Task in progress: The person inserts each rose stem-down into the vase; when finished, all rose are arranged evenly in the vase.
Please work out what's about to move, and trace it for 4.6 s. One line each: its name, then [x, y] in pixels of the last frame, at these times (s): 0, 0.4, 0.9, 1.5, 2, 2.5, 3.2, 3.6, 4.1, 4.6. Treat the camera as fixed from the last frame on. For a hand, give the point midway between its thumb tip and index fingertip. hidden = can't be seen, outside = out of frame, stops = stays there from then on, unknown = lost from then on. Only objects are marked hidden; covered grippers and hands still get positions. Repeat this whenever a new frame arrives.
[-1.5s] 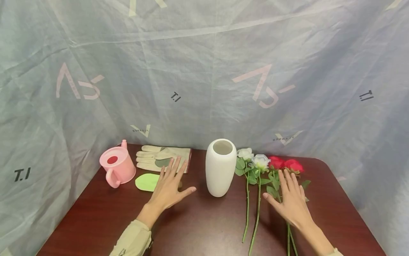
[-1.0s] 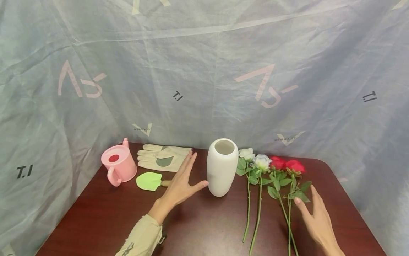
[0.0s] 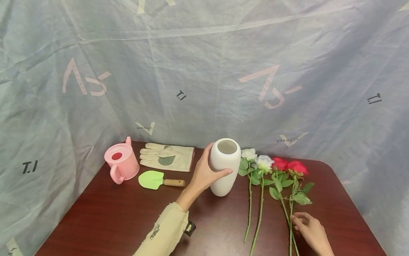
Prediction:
red rose: [294, 191] [295, 192] [302, 192] [310, 192] [314, 193] [326, 196] [316, 196] [311, 192] [309, 190] [316, 188]
right hand: [295, 216] [292, 214] [292, 215] [301, 211] [306, 211] [309, 207] [307, 200] [307, 192] [306, 187] [307, 183]

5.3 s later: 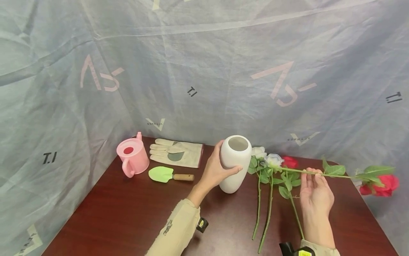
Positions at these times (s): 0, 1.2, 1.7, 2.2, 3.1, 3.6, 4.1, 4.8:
red rose: [334, 176] [310, 144] [312, 138] [315, 130] [292, 114] [271, 114] [266, 116] [226, 120]
right hand: [319, 170] [290, 142] [285, 138] [278, 134] [264, 130] [252, 135] [247, 138] [239, 138]

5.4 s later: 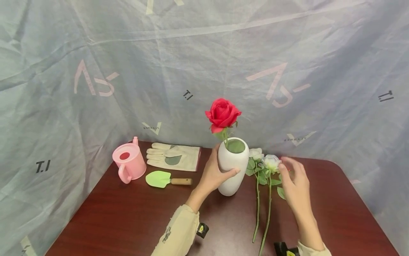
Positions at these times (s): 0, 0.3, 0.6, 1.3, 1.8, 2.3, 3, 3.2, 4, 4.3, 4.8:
red rose: [282, 192] [282, 192] [282, 192] [305, 185] [315, 186] [340, 192] [348, 193] [351, 191] [359, 161] [344, 143] [333, 139]
right hand: [284, 161] [301, 188] [298, 204] [294, 212] [301, 210] [317, 210] [319, 206] [321, 201] [317, 166] [296, 149] [283, 143]

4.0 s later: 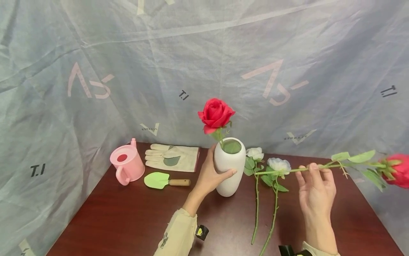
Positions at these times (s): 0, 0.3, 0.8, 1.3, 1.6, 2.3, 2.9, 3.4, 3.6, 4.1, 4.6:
red rose: [345, 165] [330, 145] [321, 140] [301, 128] [293, 124] [265, 116] [269, 121] [269, 122] [269, 123] [267, 123] [255, 129]
right hand: [316, 165] [293, 149] [279, 143] [262, 141] [257, 140] [242, 142] [253, 140] [259, 134] [259, 135] [257, 132] [245, 141]

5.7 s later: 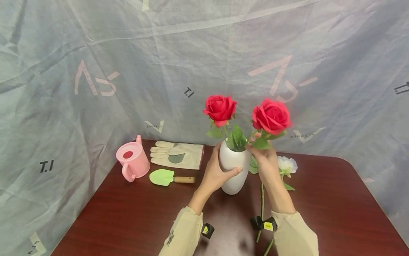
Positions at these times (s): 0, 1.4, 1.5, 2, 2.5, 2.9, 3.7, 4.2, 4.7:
white rose: [284, 180] [284, 180] [283, 190] [284, 189] [283, 187] [281, 186] [301, 185] [319, 168] [321, 149]
right hand: [253, 141] [287, 205] [285, 206] [282, 204] [288, 197] [286, 197] [305, 186] [326, 170] [310, 147]

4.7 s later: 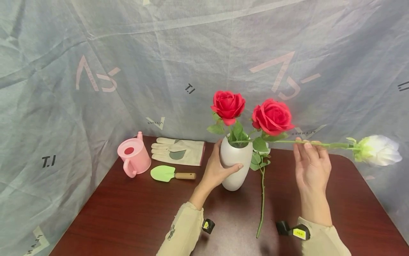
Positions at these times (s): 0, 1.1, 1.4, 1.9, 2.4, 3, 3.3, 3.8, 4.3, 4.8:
white rose: [323, 145] [310, 128] [306, 128] [297, 125] [289, 122] [281, 123] [280, 122] [269, 121] [265, 125] [268, 123]
right hand: [311, 144] [288, 131] [285, 131] [276, 131] [268, 131] [265, 134] [268, 131] [257, 133] [251, 134] [257, 132]

